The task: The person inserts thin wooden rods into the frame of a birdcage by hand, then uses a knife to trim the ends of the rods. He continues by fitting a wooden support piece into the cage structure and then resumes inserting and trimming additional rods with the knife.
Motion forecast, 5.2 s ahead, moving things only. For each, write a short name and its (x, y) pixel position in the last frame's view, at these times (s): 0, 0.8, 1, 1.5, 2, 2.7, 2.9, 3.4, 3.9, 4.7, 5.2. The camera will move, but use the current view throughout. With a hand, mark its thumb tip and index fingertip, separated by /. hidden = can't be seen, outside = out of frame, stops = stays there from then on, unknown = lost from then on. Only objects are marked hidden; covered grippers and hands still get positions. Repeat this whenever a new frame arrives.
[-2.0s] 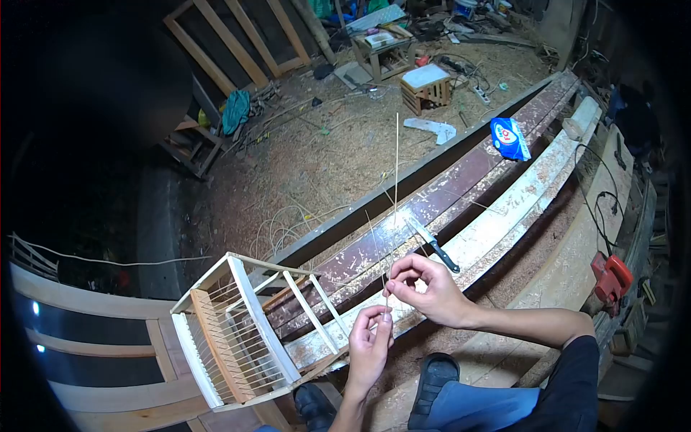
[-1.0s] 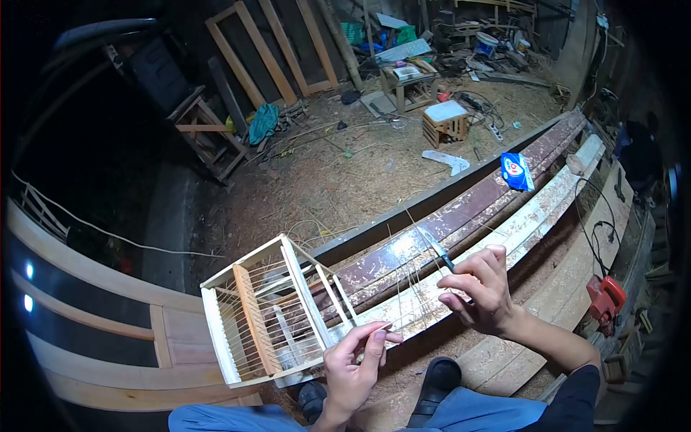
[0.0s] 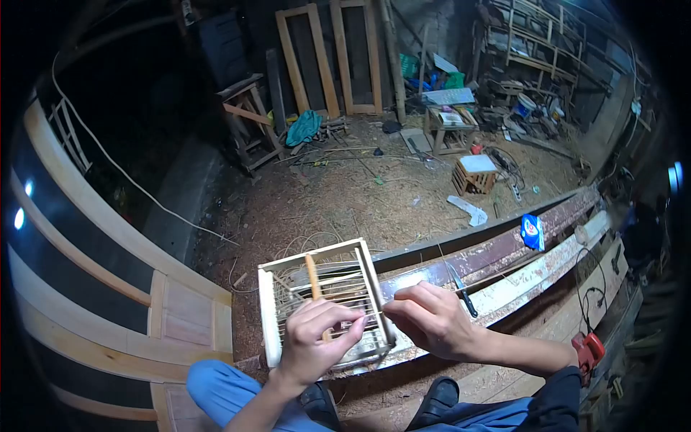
wooden birdcage: (322, 302) (330, 313) (337, 311) (337, 330) (342, 336) (349, 344) stops
thin wooden rod: (375, 313) hidden hidden hidden (474, 307) (476, 310) (475, 307) (474, 306) (479, 315) (480, 305) (481, 304)
left hand: (360, 320)/(358, 315) (313, 299)/(297, 270) (323, 297)/(300, 261) (334, 321)/(325, 279) unknown
right hand: (390, 319)/(389, 305) (361, 284)/(361, 273) (365, 288)/(368, 263) (379, 324)/(382, 300) (375, 291)/(374, 272) (389, 308)/(383, 295) (392, 306)/(385, 295) (394, 309)/(386, 298) (392, 310)/(385, 298) stops

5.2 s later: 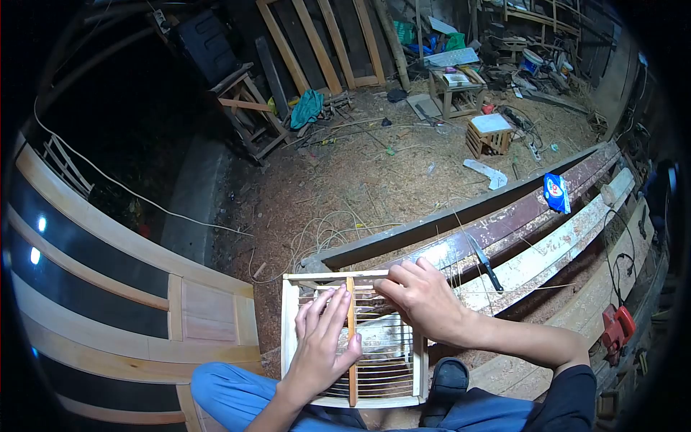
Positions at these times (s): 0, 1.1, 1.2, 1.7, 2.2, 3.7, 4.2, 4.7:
wooden birdcage: (354, 339) (355, 338) (354, 338) (356, 337) (334, 320) (313, 306) stops
thin wooden rod: (502, 289) (497, 285) (497, 282) (467, 299) (428, 305) (487, 298) (472, 301) (471, 297)
left hand: (356, 336)/(346, 290) (357, 334)/(348, 291) (353, 331)/(344, 289) (356, 334)/(343, 289) (323, 310)/(328, 294) (495, 296)/(483, 266) (481, 278)/(479, 272) (477, 265)/(473, 258)
right hand: (390, 297)/(385, 287) (388, 294)/(383, 286) (392, 291)/(386, 282) (398, 286)/(399, 275) (391, 305)/(395, 294) (501, 273)/(495, 268) (501, 276)/(502, 262) (497, 270)/(497, 249)

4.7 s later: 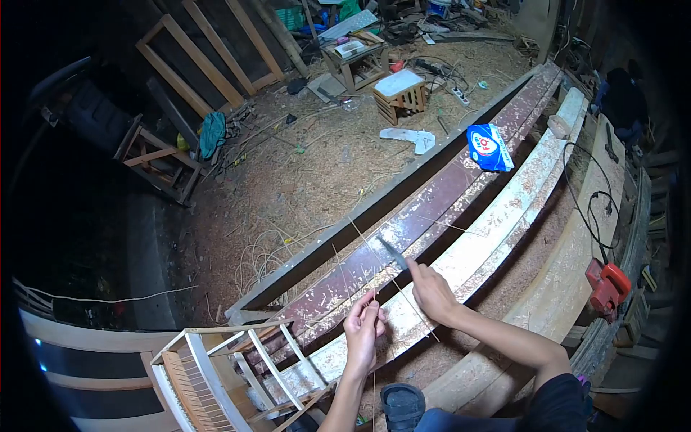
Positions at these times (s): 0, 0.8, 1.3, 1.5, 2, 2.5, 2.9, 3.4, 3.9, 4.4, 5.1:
thin wooden rod: (376, 340) outside outside outside (273, 411) outside (287, 430) (279, 415) (280, 413) outside outside
black-handled knife: (402, 261) (271, 414) (261, 411) (265, 411) (300, 307) (273, 416) (278, 415) (284, 387) (274, 385) (277, 423) (284, 424)
left hand: (374, 301)/(372, 288) (274, 422)/(273, 409) (268, 416)/(262, 388) (271, 418)/(267, 390) (268, 418)/(267, 391) (278, 423)/(272, 393) (281, 420)/(279, 403) (266, 406)/(262, 383) (276, 418)/(276, 401) (281, 426)/(275, 398) (285, 428)/(281, 398)
right hand: (419, 283)/(412, 258) (304, 419)/(289, 421) (290, 413)/(277, 413) (296, 410)/(281, 415) (354, 322)/(352, 331) (308, 416)/(290, 423) (315, 410)/(298, 421) (324, 392)/(313, 395) (317, 389)/(303, 399) (313, 422)/(292, 427) (319, 419)/(303, 428)

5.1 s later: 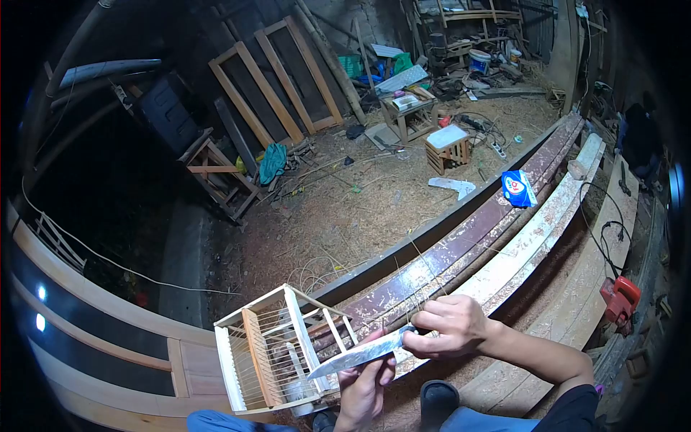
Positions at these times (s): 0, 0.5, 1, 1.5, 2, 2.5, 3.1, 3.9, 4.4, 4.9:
thin wooden rod: (383, 362) (378, 337) (382, 339) (388, 355) (379, 341) (378, 339) (375, 339) (367, 334) (363, 332) (378, 345)
black-handled knife: (378, 347) (404, 296) (410, 265) (383, 339) (393, 317) (414, 266) (412, 254) (402, 290) (418, 250) (386, 322)
left hand: (378, 352)/(377, 327) (374, 342)/(374, 319) (379, 346)/(382, 323) (388, 346)/(386, 323) (377, 341)/(376, 321) (373, 345)/(377, 327) (370, 343)/(376, 326) (365, 342)/(368, 322) (359, 335)/(365, 320) (377, 341)/(381, 324)
right hand: (409, 338)/(403, 334) (430, 297)/(433, 289) (436, 279)/(437, 269) (409, 333)/(403, 328) (419, 313)/(430, 308) (436, 273)/(444, 267) (435, 260)/(439, 255) (429, 294)/(435, 283) (435, 263)/(441, 256) (411, 318)/(414, 307)

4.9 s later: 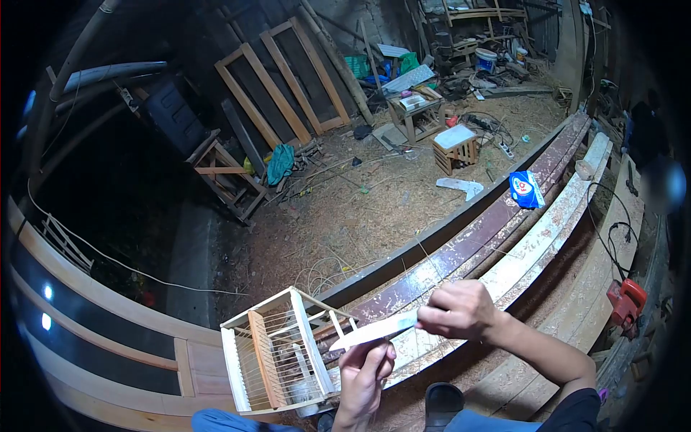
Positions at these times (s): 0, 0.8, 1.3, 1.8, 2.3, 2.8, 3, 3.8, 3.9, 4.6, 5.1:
thin wooden rod: (382, 349) (387, 355) (379, 345) (399, 346) (388, 355) (387, 360) (390, 360) (389, 353) (387, 348) (393, 353) (392, 359)
black-handled knife: (391, 326) (390, 341) (403, 323) (435, 245) (387, 341) (383, 348) (385, 348) (393, 338) (398, 328) (392, 340) (389, 346)
left hand: (381, 345)/(386, 328) (385, 351)/(385, 326) (373, 339)/(375, 318) (396, 353)/(402, 334) (385, 350)/(388, 329) (383, 351)/(384, 329) (387, 354)/(388, 334) (387, 350)/(387, 328) (383, 342)/(387, 325) (389, 349)/(390, 328) (390, 354)/(392, 332)
right hand: (416, 322)/(418, 311) (419, 328)/(410, 326) (424, 320)/(427, 311) (454, 253)/(463, 246) (418, 330)/(407, 328) (412, 340)/(401, 335) (414, 338)/(404, 335) (415, 335)/(415, 325) (419, 327)/(423, 315) (414, 335)/(414, 323) (410, 341)/(417, 331)

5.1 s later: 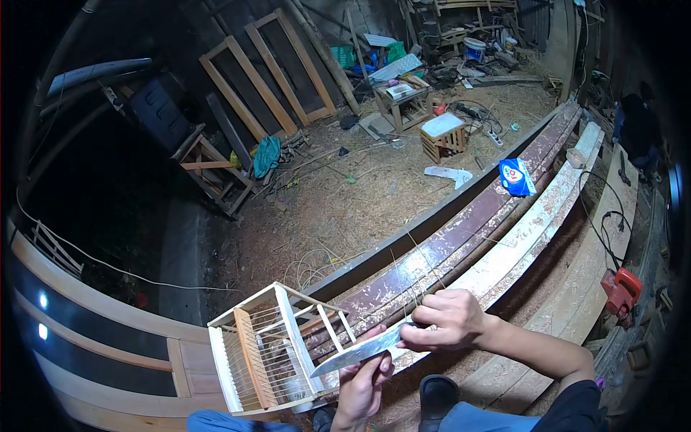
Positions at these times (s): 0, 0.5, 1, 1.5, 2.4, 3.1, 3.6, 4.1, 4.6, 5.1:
thin wooden rod: (382, 355) (381, 351) (376, 339) (387, 351) (384, 340) (383, 346) (389, 359) (382, 348) (384, 348) (377, 347)
black-handled knife: (378, 343) (385, 334) (427, 247) (379, 339) (392, 300) (387, 326) (383, 349) (383, 329) stops
left hand: (380, 351)/(381, 327) (377, 348)/(379, 324) (375, 345)/(378, 322) (380, 348)/(381, 328) (378, 347)/(384, 329) (375, 346)/(383, 334) (385, 350)/(380, 326) (381, 344)/(382, 321) (379, 344)/(381, 322) (369, 340)/(375, 324)
right hand: (400, 337)/(407, 327) (411, 327)/(409, 318) (447, 253)/(456, 246) (405, 334)/(404, 323) (414, 303)/(420, 294) (410, 322)/(412, 313) (410, 339)/(404, 333) (409, 326)/(410, 313) stops

